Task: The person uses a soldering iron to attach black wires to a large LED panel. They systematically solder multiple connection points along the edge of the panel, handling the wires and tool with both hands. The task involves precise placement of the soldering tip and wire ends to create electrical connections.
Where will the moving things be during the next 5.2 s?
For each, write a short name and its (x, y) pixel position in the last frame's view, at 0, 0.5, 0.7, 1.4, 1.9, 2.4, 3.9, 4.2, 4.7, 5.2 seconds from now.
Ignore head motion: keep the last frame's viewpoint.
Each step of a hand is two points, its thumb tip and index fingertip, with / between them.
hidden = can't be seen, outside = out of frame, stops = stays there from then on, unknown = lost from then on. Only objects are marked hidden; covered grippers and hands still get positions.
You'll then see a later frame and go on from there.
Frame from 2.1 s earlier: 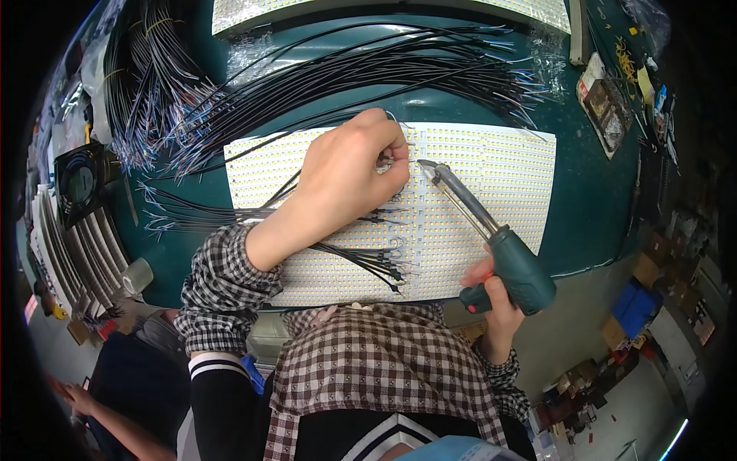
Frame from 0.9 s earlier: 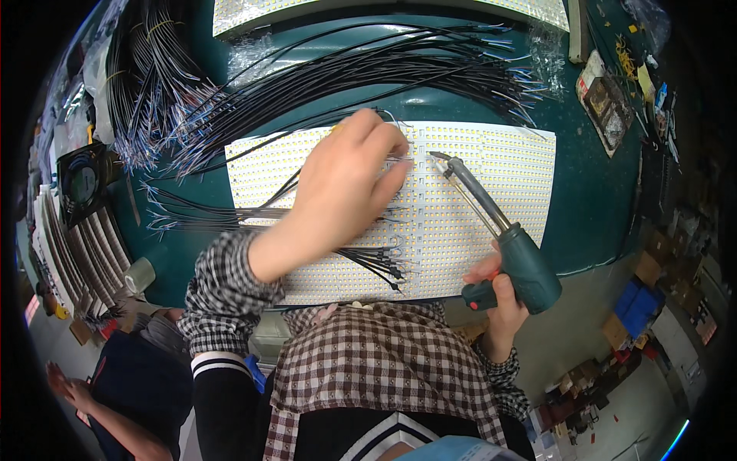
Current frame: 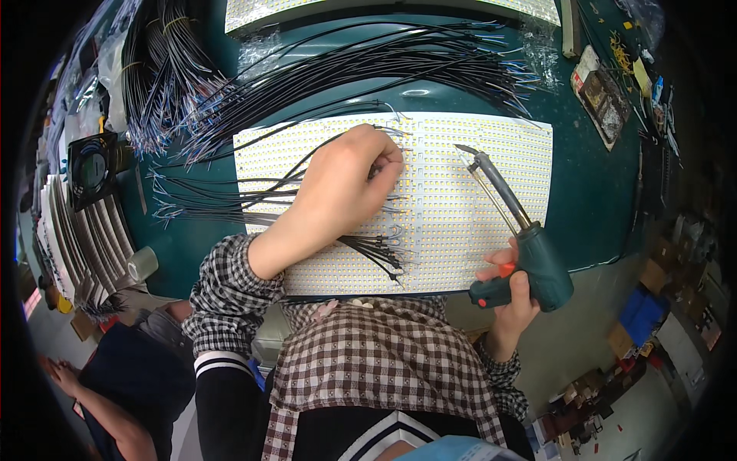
green soldering gun: (531, 237) (524, 237) (519, 239) (500, 243) (495, 243) (503, 243) (518, 250) (514, 252) (504, 256) (496, 257)
left hand: (394, 166)/(391, 160) (403, 168)/(398, 161) (401, 168)/(396, 162) (401, 168)/(395, 162) (402, 169)/(395, 162) (401, 167)/(394, 161) (397, 178)/(392, 171) (397, 180)/(394, 174) stops
right hand: (519, 271)/(513, 237) (511, 272)/(508, 237) (506, 275)/(503, 240) (481, 277)/(478, 270) (475, 276)/(475, 270) (487, 279)/(489, 245) (503, 283)/(504, 249) (499, 286)/(501, 250) (488, 290)/(488, 262) (478, 290)/(475, 281)

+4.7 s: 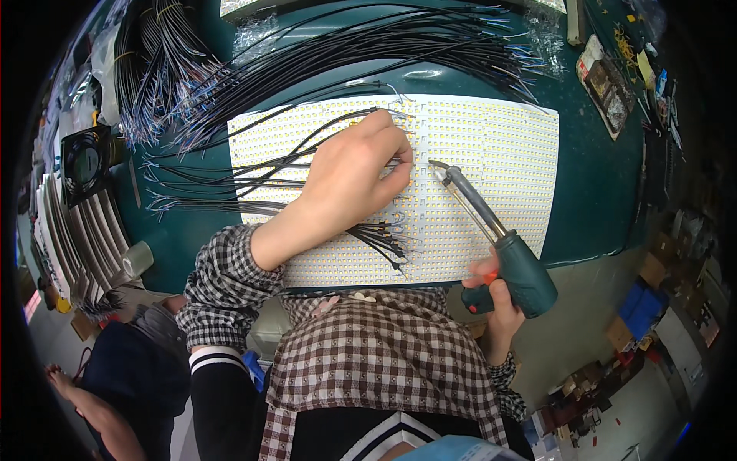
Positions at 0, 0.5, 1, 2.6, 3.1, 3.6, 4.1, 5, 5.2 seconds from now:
green soldering gun: (510, 244) (502, 245) (497, 243) (521, 246) (521, 241) (517, 243) (504, 248) (494, 248) (492, 249)
left hand: (402, 167)/(400, 159) (402, 167)/(401, 160) (402, 167)/(399, 160) (384, 177)/(391, 167) (389, 171)/(391, 162) (394, 166)/(391, 161) (397, 171)/(396, 166) stops
right hand: (494, 280)/(493, 250) (484, 280)/(480, 270) (481, 277)/(477, 268) (506, 279)/(503, 245) (506, 275)/(502, 241) (502, 277)/(500, 241) (489, 285)/(489, 249) (474, 283)/(473, 271) (472, 283)/(471, 272)

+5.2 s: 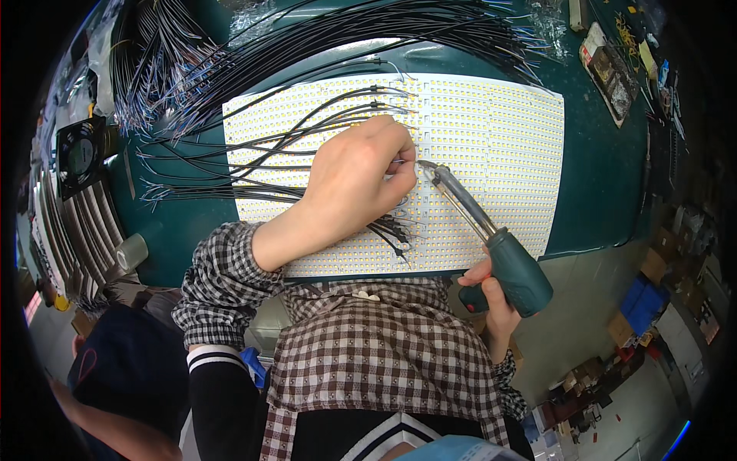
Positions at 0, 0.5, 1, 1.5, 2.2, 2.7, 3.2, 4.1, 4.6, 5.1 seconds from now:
green soldering gun: (501, 243) (508, 244) (524, 239) (525, 245) (503, 246) (498, 240) (506, 240) (518, 238) (524, 237) (522, 243)
left hand: (403, 163)/(400, 158) (403, 163)/(401, 158) (389, 188)/(394, 178) (403, 171)/(401, 165) (400, 166)/(399, 158) unknown
right hand: (481, 279)/(479, 267) (493, 281)/(493, 245) (509, 276)/(504, 240) (510, 282)/(508, 242) (483, 282)/(479, 268) (479, 275)/(477, 263) (490, 277)/(491, 239) unknown

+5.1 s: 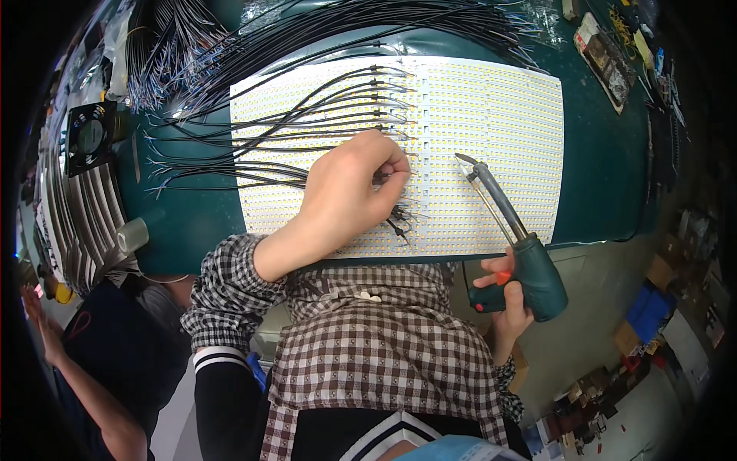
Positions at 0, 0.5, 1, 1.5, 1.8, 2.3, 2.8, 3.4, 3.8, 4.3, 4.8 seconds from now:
green soldering gun: (529, 248) (512, 252) (503, 249) (508, 248) (508, 247) (529, 245) (529, 247) (511, 255) (505, 256) (500, 253) (510, 253)
left hand: (400, 172)/(395, 168) (404, 169)/(397, 167) (403, 167)/(396, 165) (404, 167)/(398, 164) (402, 166)/(398, 162) (386, 189)/(391, 179) (402, 176)/(398, 171) stops
right hand: (513, 283)/(512, 244) (495, 289)/(496, 251) (485, 285)/(489, 249) (489, 285)/(492, 249) (492, 284)/(492, 248) (512, 281)/(511, 243) (514, 282)/(512, 244) (496, 292)/(494, 254) (487, 292)/(490, 254) (484, 289)/(487, 253) (494, 290)/(493, 253)

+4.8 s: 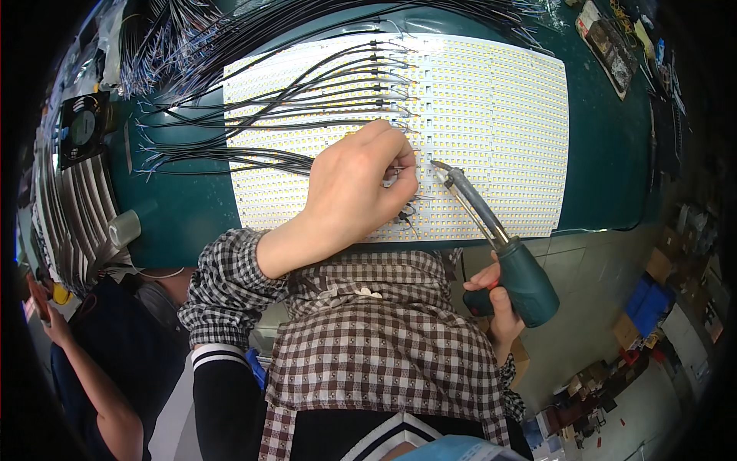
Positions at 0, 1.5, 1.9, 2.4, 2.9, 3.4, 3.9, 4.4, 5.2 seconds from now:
green soldering gun: (512, 251) (533, 252) (526, 257) (506, 256) (499, 251) (503, 253) (516, 252) (520, 255) (497, 263)
left hand: (406, 170)/(400, 164) (389, 174)/(392, 170) (398, 172)/(395, 170) (400, 173)/(395, 170) (400, 174)/(395, 171) (398, 170)/(394, 167) (392, 191)/(396, 181) (399, 182)/(395, 176) (396, 183)/(391, 179)
right hand: (496, 288)/(495, 250) (516, 288)/(513, 248) (510, 293)/(509, 251) (490, 293)/(491, 254) (481, 288)/(485, 251) (486, 290)/(489, 252) (499, 289)/(498, 250) (504, 290)/(503, 250) (477, 299)/(482, 261)

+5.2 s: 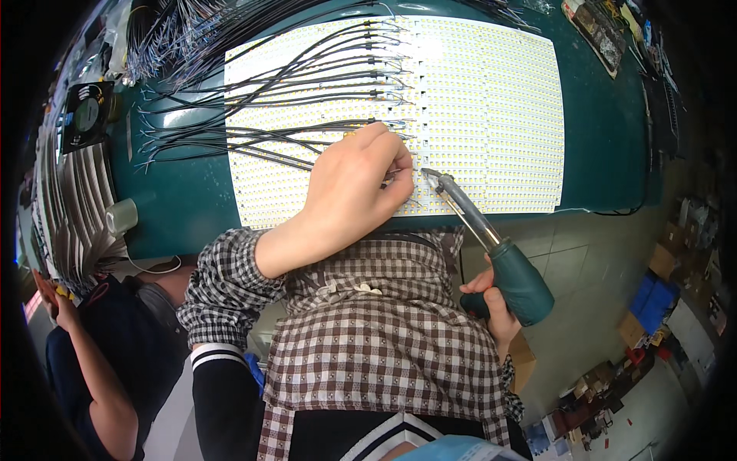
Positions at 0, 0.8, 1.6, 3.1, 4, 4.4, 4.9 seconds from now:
green soldering gun: (504, 252) (506, 251) (522, 249) (505, 260) (514, 261) (499, 268) (495, 264)
left hand: (402, 169)/(397, 165) (400, 170)/(395, 166) (397, 185)/(398, 178) (397, 179)/(392, 178) (391, 193)/(394, 187) stops
right hand: (485, 289)/(489, 252) (490, 287)/(491, 251) (508, 284)/(506, 245) (487, 297)/(487, 259) (499, 300)/(499, 255) (480, 304)/(477, 286) (471, 300)/(475, 289)

